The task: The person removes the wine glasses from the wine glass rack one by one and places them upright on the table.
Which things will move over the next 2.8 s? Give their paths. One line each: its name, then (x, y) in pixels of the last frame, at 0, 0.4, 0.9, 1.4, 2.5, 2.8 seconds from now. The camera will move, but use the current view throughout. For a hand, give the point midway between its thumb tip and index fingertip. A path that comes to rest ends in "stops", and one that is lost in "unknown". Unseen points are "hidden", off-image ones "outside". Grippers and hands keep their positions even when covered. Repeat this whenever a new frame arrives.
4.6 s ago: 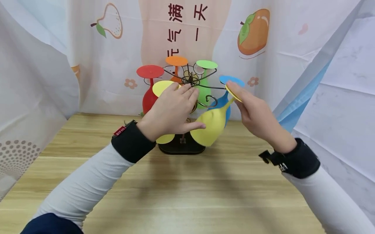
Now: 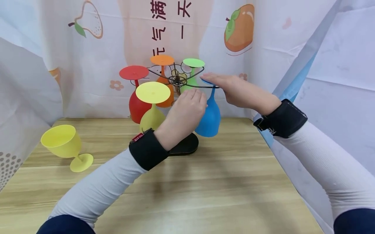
blue plastic wine glass: (210, 110) (208, 88) (222, 112) (201, 136) (55, 171) (44, 173)
left hand: (207, 103) (206, 101) (213, 104) (188, 147) (52, 183) (38, 183)
right hand: (216, 81) (215, 63) (242, 87) (229, 125) (220, 156) (223, 154)

